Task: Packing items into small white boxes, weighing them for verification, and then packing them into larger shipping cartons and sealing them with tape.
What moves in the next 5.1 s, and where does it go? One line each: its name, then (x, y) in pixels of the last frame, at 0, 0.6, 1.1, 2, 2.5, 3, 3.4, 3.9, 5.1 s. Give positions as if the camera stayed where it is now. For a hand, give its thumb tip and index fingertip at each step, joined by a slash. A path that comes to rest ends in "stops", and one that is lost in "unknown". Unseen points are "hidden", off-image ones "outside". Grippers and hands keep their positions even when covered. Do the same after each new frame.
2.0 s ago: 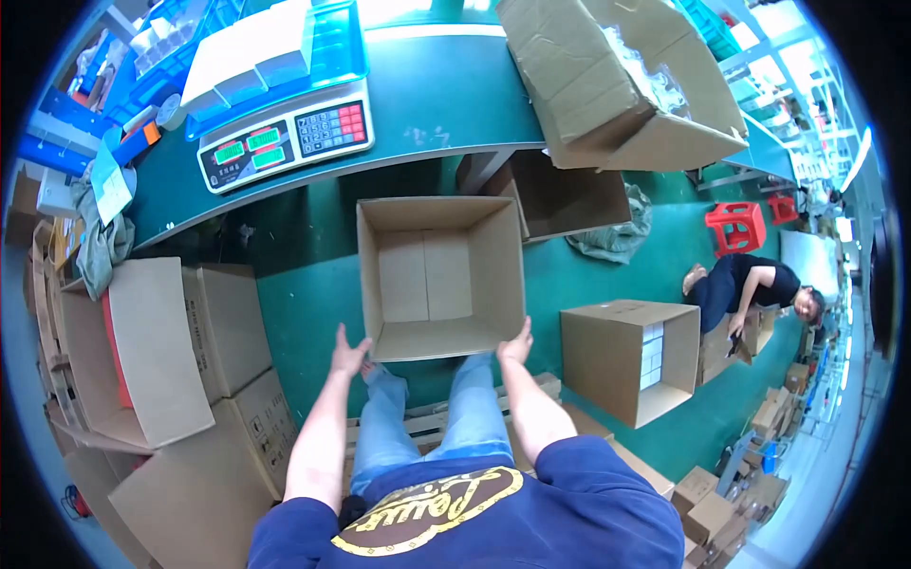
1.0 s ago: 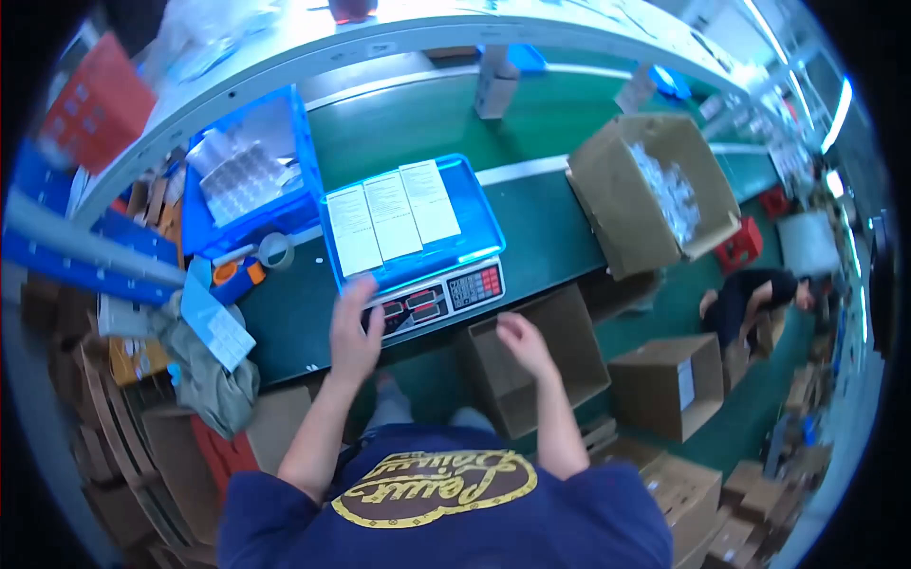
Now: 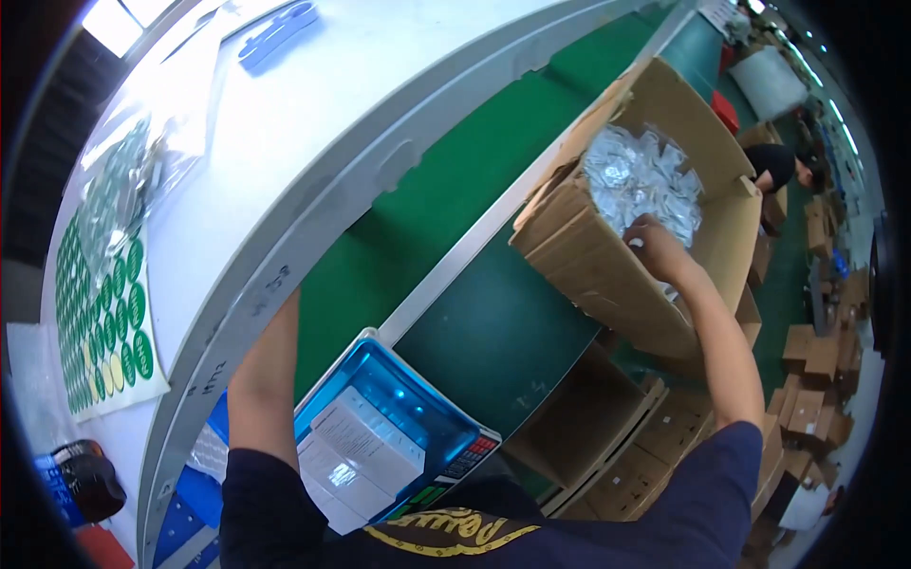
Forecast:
small white product box: (326, 310) (315, 420) outside outside outside outside outside outside (408, 420)
small clear accessory bag: (636, 242) (553, 513) outside outside hidden hidden hidden hidden hidden
left hand: (298, 180)/(334, 190) (317, 419)/(267, 380) (363, 552)/(285, 562) outside outside outside outside outside outside
right hand: (632, 250)/(628, 239) (588, 528)/(608, 506) outside outside outside outside outside outside (349, 395)/(329, 374)

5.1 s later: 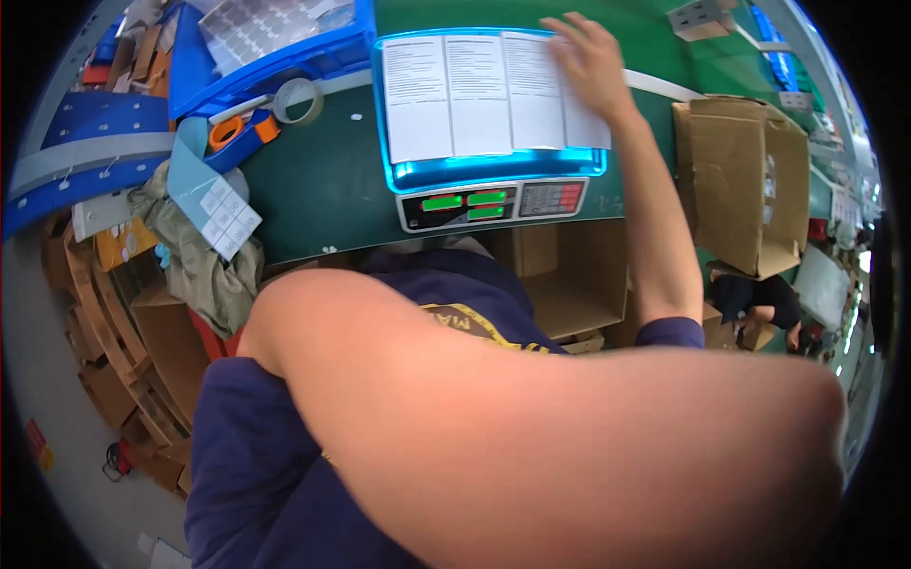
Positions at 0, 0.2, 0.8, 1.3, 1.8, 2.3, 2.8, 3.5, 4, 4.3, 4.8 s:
small white product box: (700, 20) (700, 20) (700, 20) (700, 20) (684, 6) (680, 12) (701, 35) (502, 275) (558, 271) (547, 241) (503, 84)
small clear accessory bag: hidden hidden hidden hidden (729, 134) (800, 129) (753, 60) hidden hidden hidden hidden
left hand: (663, 517)/(675, 501) (625, 549)/(644, 534) (439, 126)/(434, 75) outside (665, 7)/outside (648, 32)/outside (662, 102)/outside (506, 271)/(514, 185) (557, 281)/(558, 149) (551, 239)/(543, 156) (493, 28)/(460, 6)
right hand: (552, 44)/(551, 19) (539, 47)/(541, 26) (576, 51)/(602, 25) (761, 171)/(765, 163) (727, 136)/(727, 130) (798, 128)/(810, 126) (706, 131)/(765, 93) (539, 249)/(564, 191) (653, 253)/(570, 192) (583, 238)/(613, 139) (522, 61)/(545, 41)

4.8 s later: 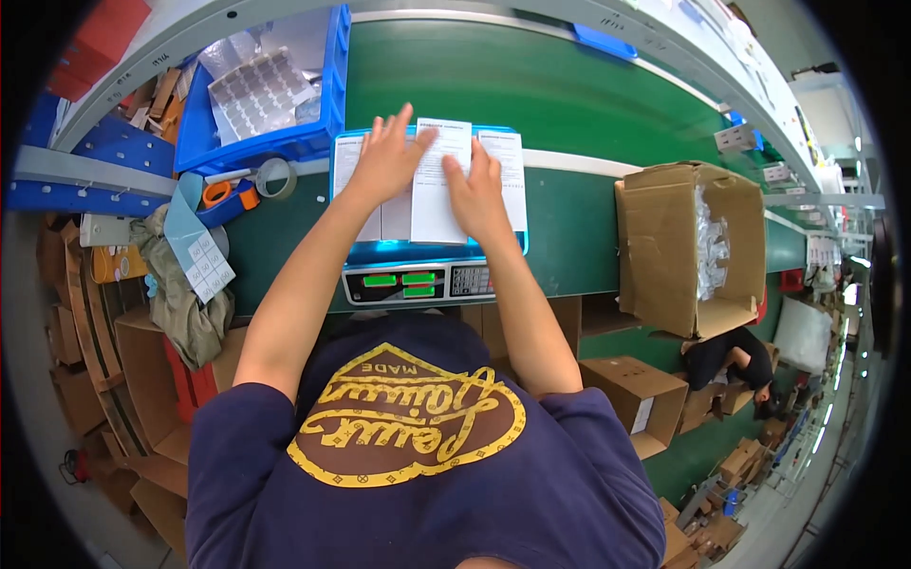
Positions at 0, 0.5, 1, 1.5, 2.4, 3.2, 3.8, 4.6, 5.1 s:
small white product box: (354, 185) (354, 185) (354, 185) (354, 185) (357, 197) (486, 392) (511, 332) (447, 304) (450, 313)
small white product box: (397, 211) (397, 211) (397, 211) (397, 211) (406, 198) (503, 418) (513, 347) (443, 321) (445, 329)
small white product box: (459, 194) (459, 194) hidden hidden (453, 193) (536, 449) (528, 370) (449, 340) (452, 346)
small white product box: (504, 178) (504, 178) (504, 178) (504, 178) (498, 186) (562, 473) (541, 389) (457, 356) (461, 365)
small white product box: (440, 181) (448, 183) (448, 183) (434, 172) (310, 200) (440, 358) (487, 305) (442, 285) (447, 292)
left hand: (427, 132)/(408, 111) (260, 179)/(267, 169) (276, 166)/(281, 157) (419, 195)/(394, 154) (322, 169)/(305, 194) (415, 396)/(422, 348) (500, 308)/(476, 282) (452, 282)/(443, 270) (450, 302)/(453, 297)
right hand: (446, 162)/(475, 141) (594, 219)/(590, 209) (570, 207)/(568, 194) (424, 209)/(462, 167) (485, 165)/(498, 169) (559, 499)/(565, 485) (546, 388)/(544, 389) (452, 353)/(449, 357) (459, 351)/(464, 350)

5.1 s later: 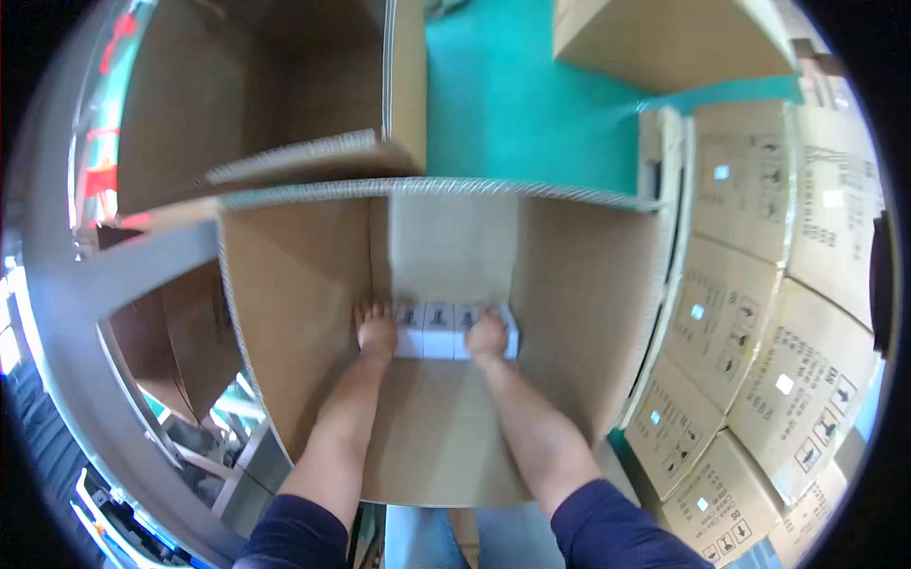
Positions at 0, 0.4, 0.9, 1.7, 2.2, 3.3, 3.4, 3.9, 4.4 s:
large open shipping carton: (444, 334) (441, 324) (406, 334) (392, 463) stops
small white product box: (408, 329) (398, 383) (421, 421) hidden hidden hidden hidden hidden hidden
small white product box: (438, 330) (434, 391) (454, 420) hidden hidden hidden hidden hidden hidden
small white product box: (465, 330) (469, 385) (486, 412) hidden hidden hidden hidden hidden hidden
small white product box: (500, 330) (509, 395) (525, 418) hidden hidden hidden hidden hidden hidden
small white product box: (377, 327) (363, 386) (383, 426) hidden hidden hidden hidden hidden hidden
left hand: (390, 328)/(386, 314) (422, 446)/(412, 434) (451, 447)/(423, 429) unknown
right hand: (475, 321)/(477, 305) (567, 369)/(591, 341) (595, 368)/(585, 336) (799, 41)/(765, 29) unknown

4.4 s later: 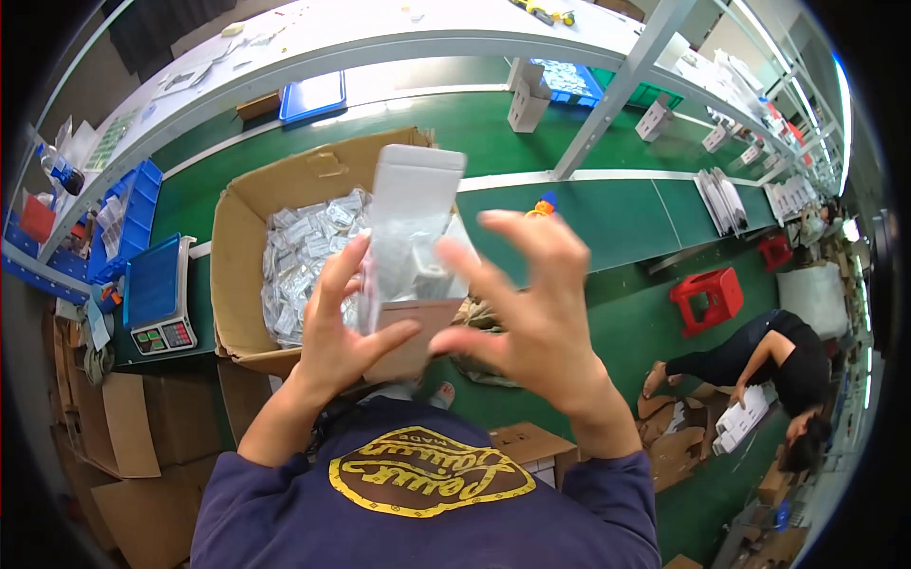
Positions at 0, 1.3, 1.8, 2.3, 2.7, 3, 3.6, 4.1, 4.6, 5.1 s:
small white product box: (413, 284) (380, 404) (132, 278) (166, 269) hidden hidden hidden hidden (156, 265) (156, 265)
small white product box: (528, 100) (528, 100) (528, 100) (528, 100) (528, 100) (528, 100) (453, 109) (252, 151) (269, 240) (367, 270)
small clear accessory bag: hidden hidden hidden hidden hidden hidden hidden hidden (390, 249) (325, 243)
left hand: (415, 336)/(360, 239) (348, 375)/(334, 306) (128, 266)/(126, 254) (164, 273)/(148, 268) (286, 130)/(285, 129) (445, 118)/(448, 88) (428, 118)/(436, 109) (214, 183)/(221, 117) (292, 295)/(229, 230) (367, 312)/(329, 226)
right hand: (441, 345)/(461, 265) (363, 355)/(345, 345) (437, 250)/(439, 224) (510, 217)/(514, 201) (435, 232)/(421, 218) (341, 349)/(337, 345) (346, 320)/(356, 316) (344, 280)/(336, 275) (403, 241)/(401, 215) (338, 243)/(337, 216)

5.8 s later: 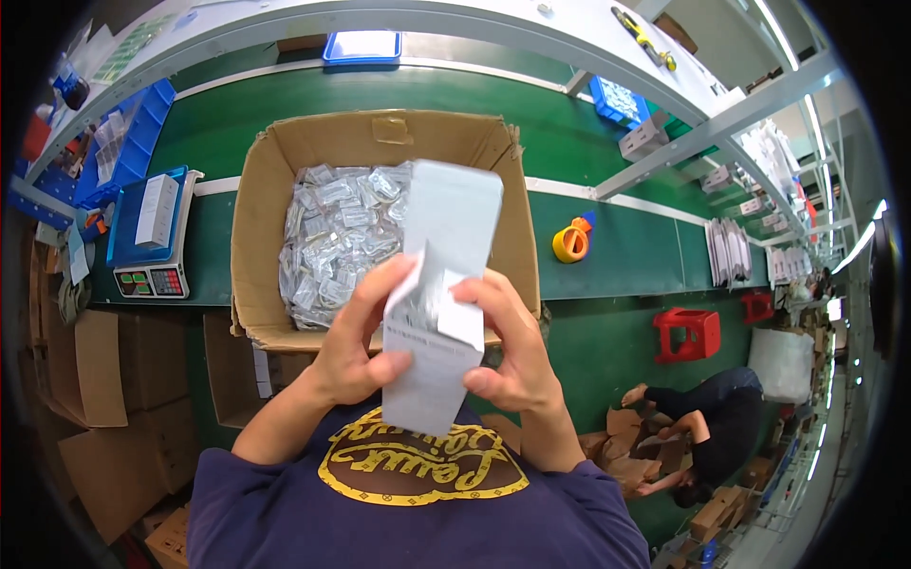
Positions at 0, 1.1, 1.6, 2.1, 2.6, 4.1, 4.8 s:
shipping carton filled with white boxes: (516, 461) (516, 461) (516, 461) (516, 461) (516, 461) (516, 461) (476, 470)
small white product box: (431, 341) (362, 354) (343, 343) (120, 249) (124, 221) hidden hidden
orange and blue tape dispenser with yellow tape: (574, 239) (574, 239) (574, 239) (574, 239) (574, 239) (471, 558) (494, 500)
left hand: (409, 363)/(401, 263) (354, 365)/(351, 309) (330, 346)/(330, 303) (117, 251)/(115, 241) (107, 221)/(109, 212) (474, 427)/(471, 425) (468, 459)/(472, 460)
right hand: (452, 381)/(454, 297) (391, 340)/(383, 288) (347, 369)/(359, 308) (401, 228)/(415, 168) (611, 238)/(623, 226) (464, 557)/(467, 556) (488, 503)/(490, 498)

